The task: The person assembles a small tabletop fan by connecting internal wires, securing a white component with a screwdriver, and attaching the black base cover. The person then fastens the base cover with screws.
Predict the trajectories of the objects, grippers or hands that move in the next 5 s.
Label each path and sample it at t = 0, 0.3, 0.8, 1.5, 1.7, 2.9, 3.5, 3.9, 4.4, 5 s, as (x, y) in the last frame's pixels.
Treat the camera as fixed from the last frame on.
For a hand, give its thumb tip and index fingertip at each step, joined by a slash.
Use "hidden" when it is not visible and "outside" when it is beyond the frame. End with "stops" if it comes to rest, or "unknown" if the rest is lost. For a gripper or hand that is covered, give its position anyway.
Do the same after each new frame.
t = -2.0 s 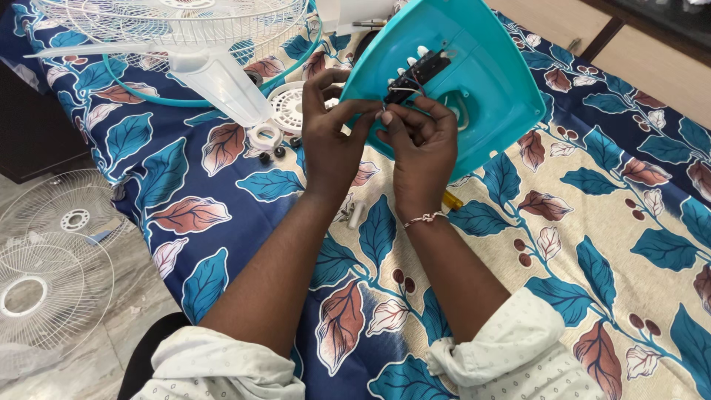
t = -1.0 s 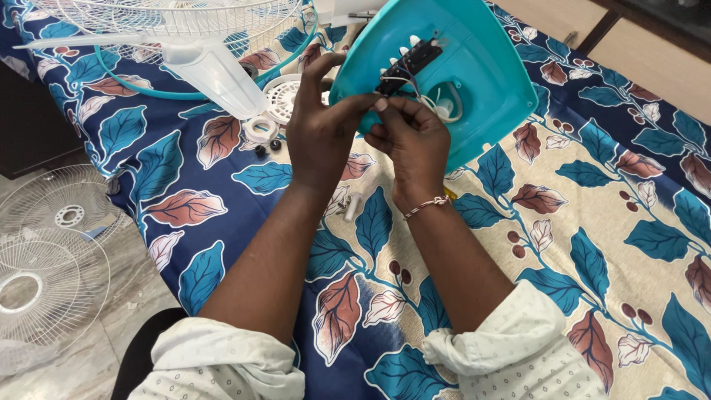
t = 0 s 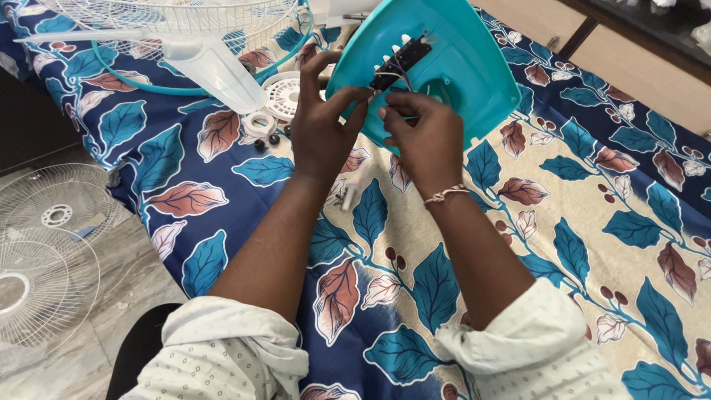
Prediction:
yellow screwdriver: (440, 160) (440, 160) (440, 160) (440, 160) (440, 160) (417, 144) (406, 135) (401, 137) (396, 139) (394, 137)
right hand: (383, 110)/(387, 99) (372, 96)/(374, 99) (370, 101)/(370, 100) (398, 109)/(397, 113) (422, 133)/(427, 133) (417, 142)/(435, 131) (403, 135)/(417, 125) (401, 132)/(416, 127) (399, 133)/(413, 128) (400, 122)/(407, 122)

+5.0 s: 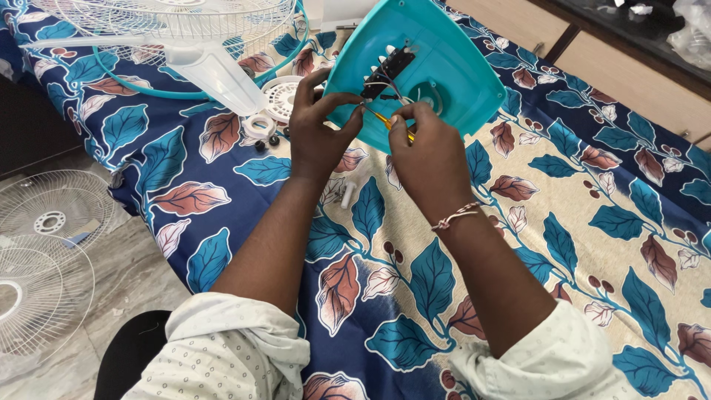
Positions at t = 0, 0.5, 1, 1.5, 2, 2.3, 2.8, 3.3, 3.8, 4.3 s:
yellow screwdriver: (396, 128) (393, 128) (387, 129) (381, 128) (375, 124) (372, 124) (375, 121) (380, 128) (369, 130) (370, 122)
right hand: (395, 121)/(402, 121) (387, 132)/(400, 119) (382, 131)/(397, 119) (374, 135)/(394, 127) (378, 136)/(396, 143) (381, 136)/(381, 139) (376, 124)/(387, 135) (374, 123)/(387, 128) (366, 111)/(368, 131) (377, 117)/(371, 137)

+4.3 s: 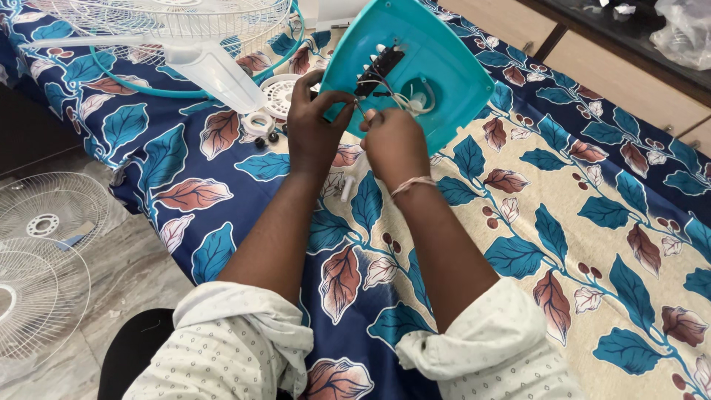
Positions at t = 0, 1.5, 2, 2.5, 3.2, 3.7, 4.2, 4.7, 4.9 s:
right hand: (371, 113)/(366, 133) (367, 110)/(385, 109) (359, 110)/(365, 103) (353, 111)/(386, 100) (361, 109)/(361, 118) (364, 108)/(378, 110) (369, 114)/(380, 109) (371, 122)/(378, 99) (380, 132)/(375, 104)

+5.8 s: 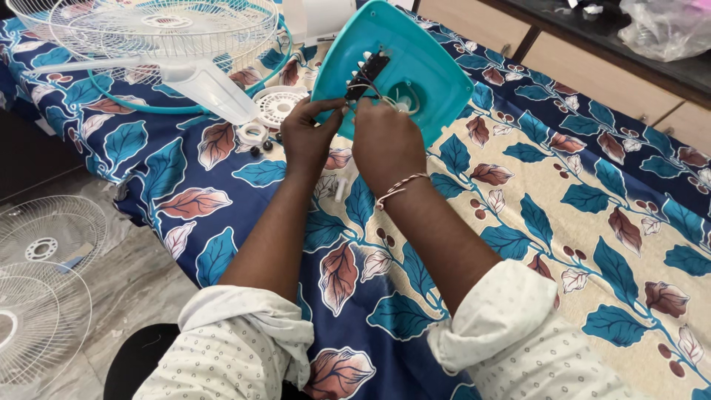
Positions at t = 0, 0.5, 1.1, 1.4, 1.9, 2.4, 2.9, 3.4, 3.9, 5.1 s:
teal fan base: (393, 78) (392, 77) (394, 78) (393, 78) (393, 76) (392, 79) (394, 78) (396, 78) (394, 79) (405, 89)
yellow screwdriver: hidden (362, 120) (363, 127) (355, 116) (359, 114) (358, 124) (362, 132) (355, 116) (364, 133) (396, 159)
left hand: (342, 112)/(341, 101) (345, 112)/(340, 102) (345, 115)/(340, 105) (344, 113)/(340, 104) (345, 113)/(341, 104) (344, 114)/(340, 106) (344, 112)/(340, 105) (343, 115)/(340, 105) (340, 113)/(339, 107) (283, 89)/(302, 105)
right hand: (359, 121)/(368, 122) (357, 121)/(369, 111) (357, 130)/(375, 123) (359, 117)/(369, 130) (361, 122)/(376, 124) (353, 125)/(367, 122) (366, 115)/(362, 129) (356, 115)/(365, 117) (365, 127)/(363, 142) (346, 197)/(333, 184)

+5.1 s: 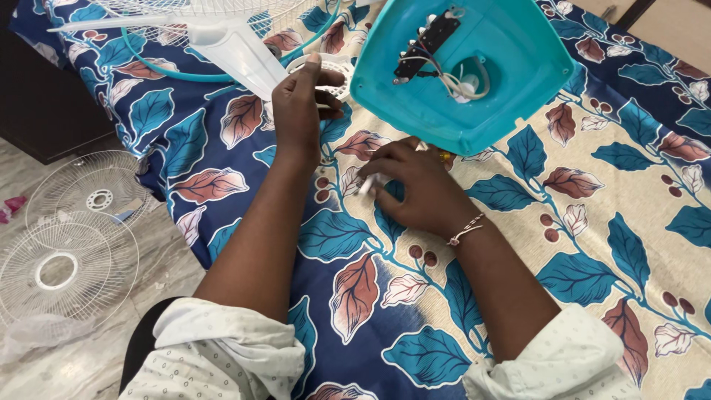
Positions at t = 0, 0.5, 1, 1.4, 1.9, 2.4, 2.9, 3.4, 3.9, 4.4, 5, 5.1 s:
teal fan base: (458, 64) (458, 64) (458, 64) (458, 64) (458, 64) (469, 47) (466, 52) (470, 48) (468, 49) (467, 50) (470, 58) (471, 59)
yellow screwdriver: (442, 154) (421, 161) (400, 168) (405, 164) (405, 157) (411, 148) (422, 142) stops
small metal screw: hidden hidden (324, 173) (315, 105) outside (431, 42) (417, 26) (442, 25) (459, 18) (465, 15) stops
left hand: (312, 58)/(335, 79) (316, 101)/(325, 110) (323, 178)/(323, 169) (314, 111)/(310, 111) (407, 2)/outside (425, 49)/(423, 37) (416, 40)/(408, 33) (425, 44)/(430, 25) (431, 61)/(424, 22) (441, 58)/(425, 16) (441, 62)/(423, 34) (441, 64)/(423, 37)
right hand: (375, 196)/(361, 178) (404, 171)/(384, 160) (408, 166)/(390, 161) (414, 156)/(396, 147) (425, 141)/(413, 126) (427, 133)/(413, 120) (424, 24)/(421, 17) (449, 31)/(450, 16) (462, 27)/(482, 12) (467, 19)/(487, 4) (464, 25)/(490, 3) (467, 21)/(492, 4)

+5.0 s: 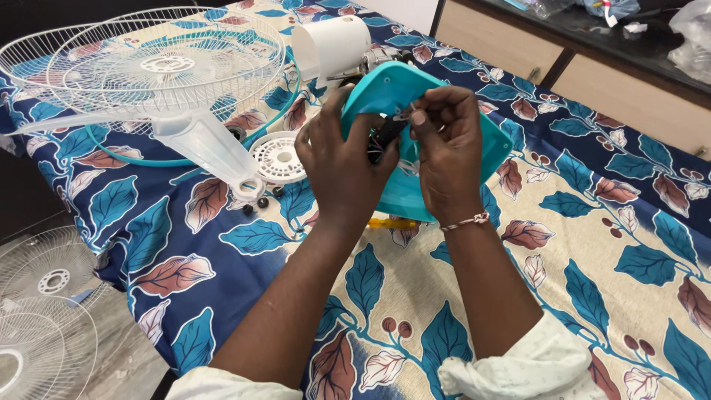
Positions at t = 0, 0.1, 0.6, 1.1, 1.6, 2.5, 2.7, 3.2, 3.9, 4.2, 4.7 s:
small metal screw: (413, 107) (414, 105) (413, 103) (401, 111) (400, 111) (381, 112) (375, 116) (373, 112) (377, 113) stops
left hand: (397, 143)/(377, 123) (397, 145)/(377, 125) (397, 133)/(372, 118) (395, 133)/(373, 121) (396, 132)/(392, 98) (374, 121)/(376, 105) (370, 120)/(370, 106) (369, 117)/(362, 112) (370, 119)/(371, 112) (376, 125)/(385, 107) (376, 127)/(383, 109)
right hand: (412, 114)/(432, 97) (414, 111)/(434, 98) (414, 107)/(423, 94) (406, 114)/(422, 97) (403, 113)/(422, 98) (388, 114)/(388, 111) (380, 122)/(384, 115) (377, 118)/(380, 116) (381, 118)/(384, 116) (388, 116)/(391, 114) (385, 117)/(384, 107)

